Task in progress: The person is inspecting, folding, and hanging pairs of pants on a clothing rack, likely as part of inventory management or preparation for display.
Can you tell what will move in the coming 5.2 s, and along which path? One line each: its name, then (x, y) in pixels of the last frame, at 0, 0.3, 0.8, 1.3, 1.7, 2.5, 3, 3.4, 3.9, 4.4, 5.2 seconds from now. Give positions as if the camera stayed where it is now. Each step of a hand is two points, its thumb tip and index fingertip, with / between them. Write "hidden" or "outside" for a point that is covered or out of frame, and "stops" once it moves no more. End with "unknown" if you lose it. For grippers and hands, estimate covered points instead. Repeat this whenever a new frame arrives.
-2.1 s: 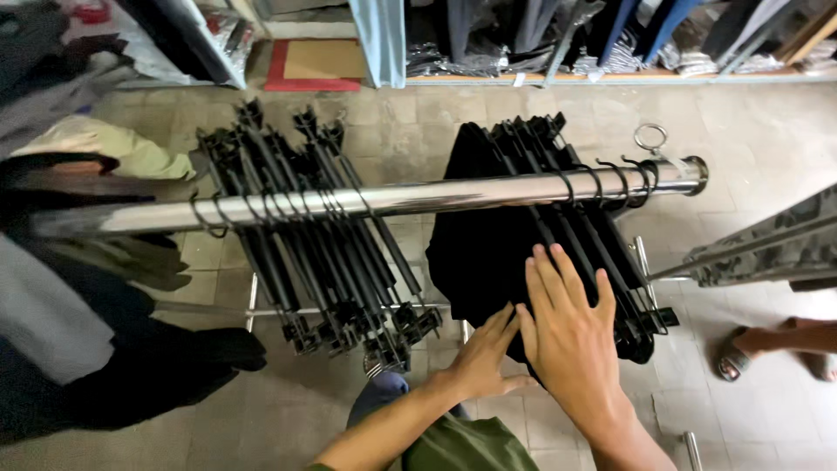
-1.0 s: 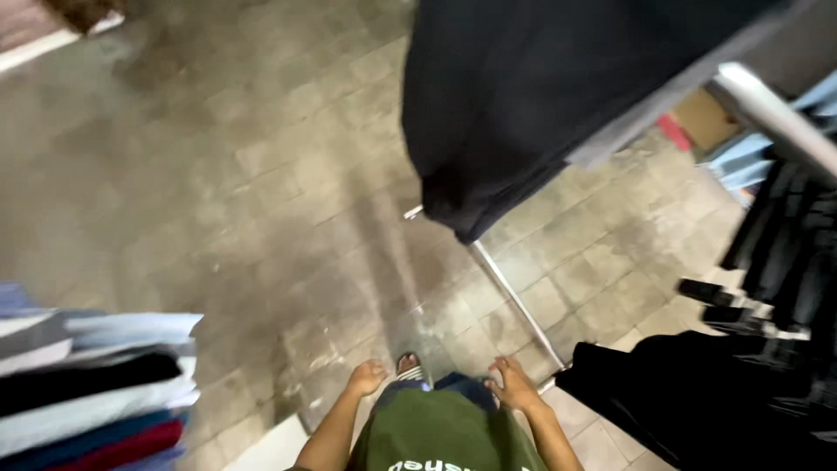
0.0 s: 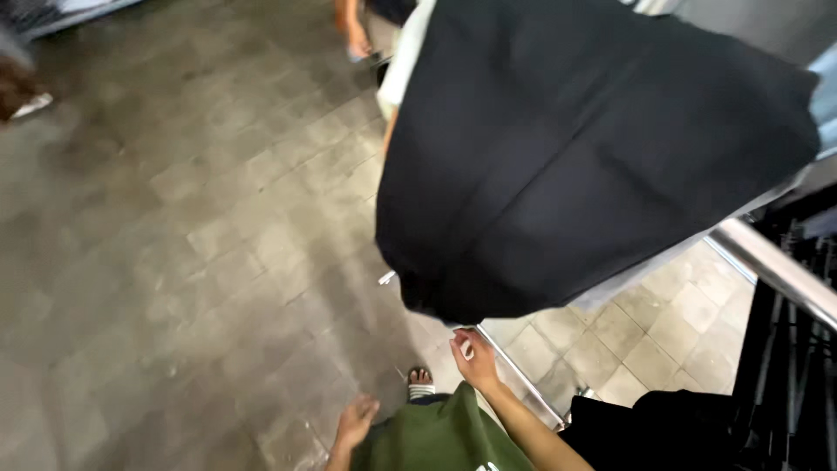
black dress trousers with tags: (575, 157) (575, 157) (545, 206) (505, 221) (500, 224) (504, 228) (522, 197) (534, 197) (556, 175) (545, 177) (567, 163)
left hand: (382, 399)/(374, 393) (407, 273)/(373, 240) (401, 276)/(405, 253) (384, 282)/(404, 259) (390, 281)/(408, 260) (409, 280)/(431, 243) (346, 260)/(392, 209) (390, 228)/(423, 196) (455, 175)/(473, 164) (418, 144)/(458, 142) (469, 186)/(483, 150)
right hand: (452, 341)/(454, 332) (472, 320)/(514, 315) (461, 340)/(478, 341) (486, 363)/(491, 351) (459, 364)/(509, 345) (504, 340)/(564, 322) (503, 337)/(543, 313) (507, 324)/(535, 296) (540, 315)/(613, 288) (551, 293)/(594, 277) (548, 269)/(638, 261)

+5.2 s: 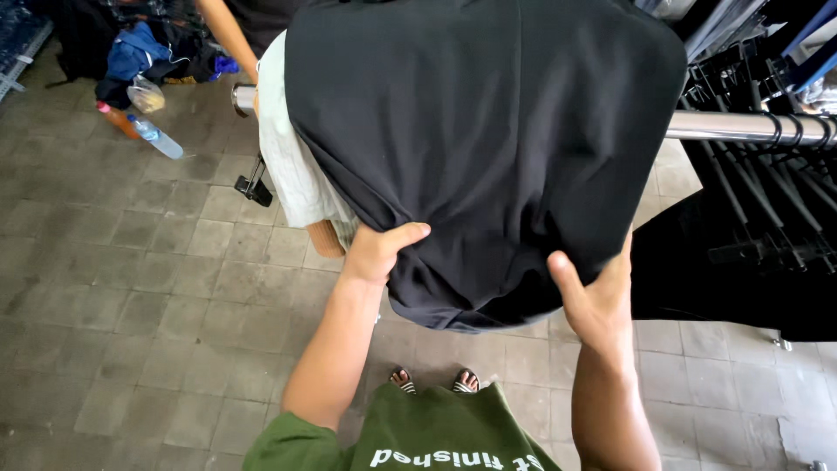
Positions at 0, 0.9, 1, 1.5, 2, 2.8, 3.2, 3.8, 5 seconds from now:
black dress trousers with tags: (490, 150) (498, 105) (497, 105) (492, 147) (478, 157) (485, 145) (483, 146) (484, 153) (478, 216)
left hand: (429, 229)/(410, 187) (393, 206)/(378, 167) (394, 206)/(381, 169) (405, 248)/(404, 190) (357, 217)/(380, 177) (423, 234)/(401, 203) (414, 209)/(391, 182) (427, 252)/(410, 220) (363, 349)/(371, 285)
right hand: (560, 254)/(620, 198) (377, 137)/(377, 138) (383, 136)/(380, 146) (622, 235)/(662, 213) (553, 246)/(562, 213) (551, 213)/(600, 170) (546, 266)/(549, 245) (573, 226)/(613, 179) (571, 310)/(595, 255)

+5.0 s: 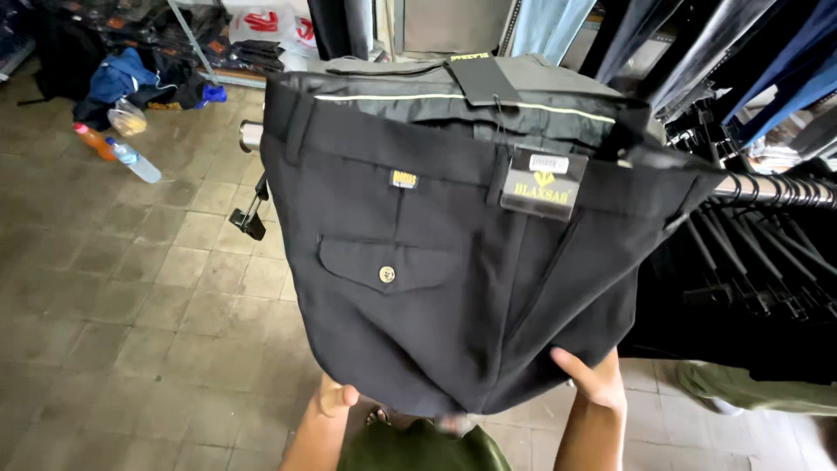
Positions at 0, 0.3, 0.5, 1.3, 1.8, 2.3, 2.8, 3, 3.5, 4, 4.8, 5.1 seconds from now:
black dress trousers with tags: (471, 255) (467, 278) (474, 331) (565, 425) (526, 415) (561, 446) (536, 457) (520, 432) (542, 448) (540, 431) (526, 432) (526, 435)
left hand: (352, 389)/(361, 321) (340, 383)/(347, 328) (423, 411)/(421, 372) outside/(497, 407) (501, 420)/(504, 419) (516, 395)/(527, 398) (529, 446)/(538, 445) (485, 384)/(504, 366) (531, 439)/(543, 433) (532, 410)/(544, 413) (536, 468)/(531, 418) (511, 420)/(521, 392)
right hand: (560, 351)/(581, 297) (580, 372)/(581, 324) (575, 412)/(578, 373) (543, 442)/(574, 426) (544, 457)/(570, 434) outside/(668, 466) (554, 461)/(581, 395) (563, 439)/(596, 437) outside (544, 450)/(551, 453) (561, 449)/(560, 447) (572, 458)/(580, 449)

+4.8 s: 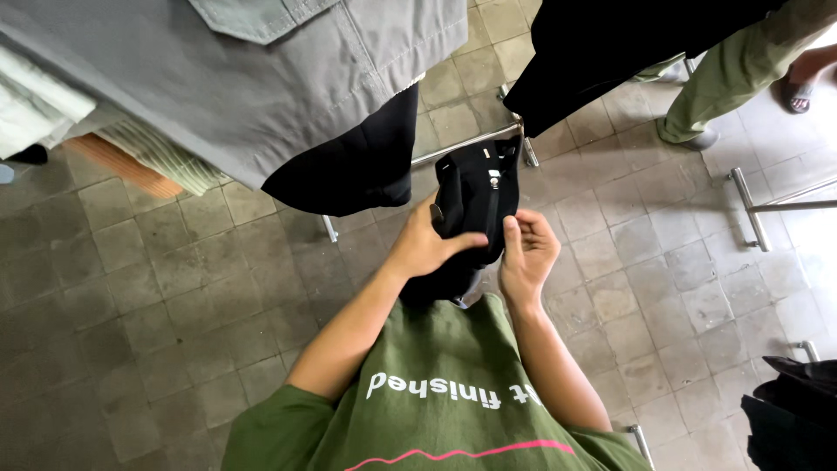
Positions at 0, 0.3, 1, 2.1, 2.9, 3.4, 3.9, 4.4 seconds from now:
black dress trousers with tags: (471, 216) (470, 218) (473, 227) (482, 217) (486, 227) (489, 224) (493, 223) (474, 221)
left hand: (486, 241)/(468, 200) (450, 212)/(451, 181) (492, 226)/(457, 242) (479, 211)/(451, 204) (498, 243)/(477, 253) (501, 231)/(477, 247) (491, 216)/(470, 231) (474, 204)/(469, 208)
right hand: (511, 214)/(510, 213) (522, 216)/(528, 205) (507, 226)/(503, 221) (492, 252)/(503, 237) (497, 248)/(512, 238) (518, 227)/(524, 215) (487, 255)/(486, 255) (488, 247)/(491, 247)

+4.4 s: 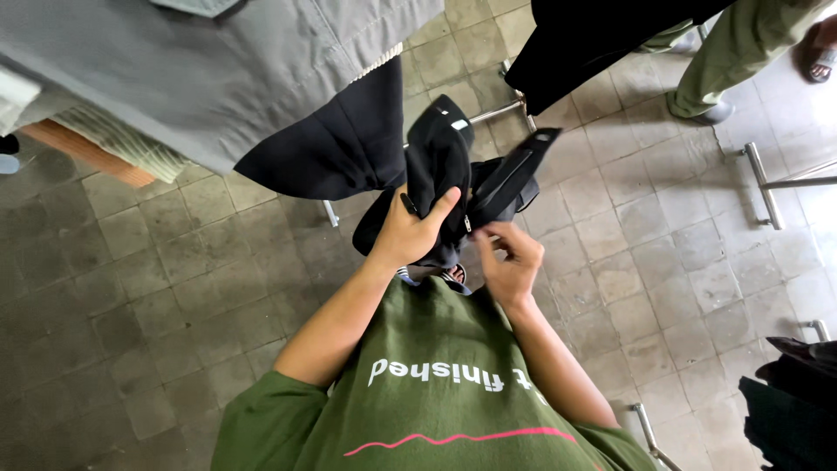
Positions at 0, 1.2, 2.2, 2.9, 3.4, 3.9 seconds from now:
black dress trousers with tags: (460, 203) (471, 208) (451, 237) (488, 250) (488, 235) (500, 231)
left hand: (457, 185)/(454, 189) (470, 225)/(471, 196) (457, 260)/(447, 235) (422, 209)/(402, 199) (392, 210)/(368, 209) (394, 188)/(404, 180)
right hand: (477, 229)/(479, 229) (489, 226)/(505, 220) (525, 289)/(551, 233) (571, 279)/(579, 276) (614, 258)/(620, 250) (600, 304)/(611, 294)

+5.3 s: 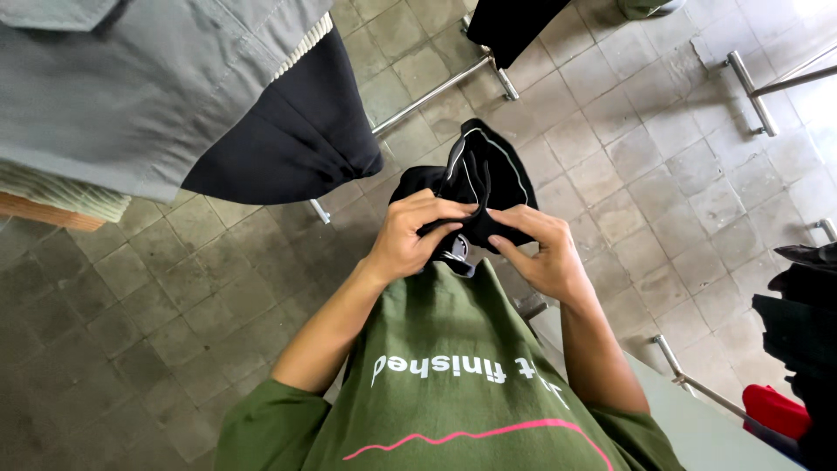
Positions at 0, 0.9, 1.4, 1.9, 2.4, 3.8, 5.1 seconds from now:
black dress trousers with tags: (477, 194) (479, 208) (488, 213) (493, 216) (467, 212) (484, 241) (478, 242)
left hand: (464, 221)/(468, 220) (472, 239)/(478, 240) (490, 250)/(482, 214) (470, 220)/(471, 209) (388, 176)/(408, 169) (450, 228)/(487, 190) (409, 206)/(421, 192)
right hand: (490, 236)/(486, 214) (487, 240)/(493, 236) (496, 234)/(504, 236) (499, 253)/(558, 231) (555, 261)/(555, 236) (516, 241)/(519, 244) (624, 251)/(553, 229)

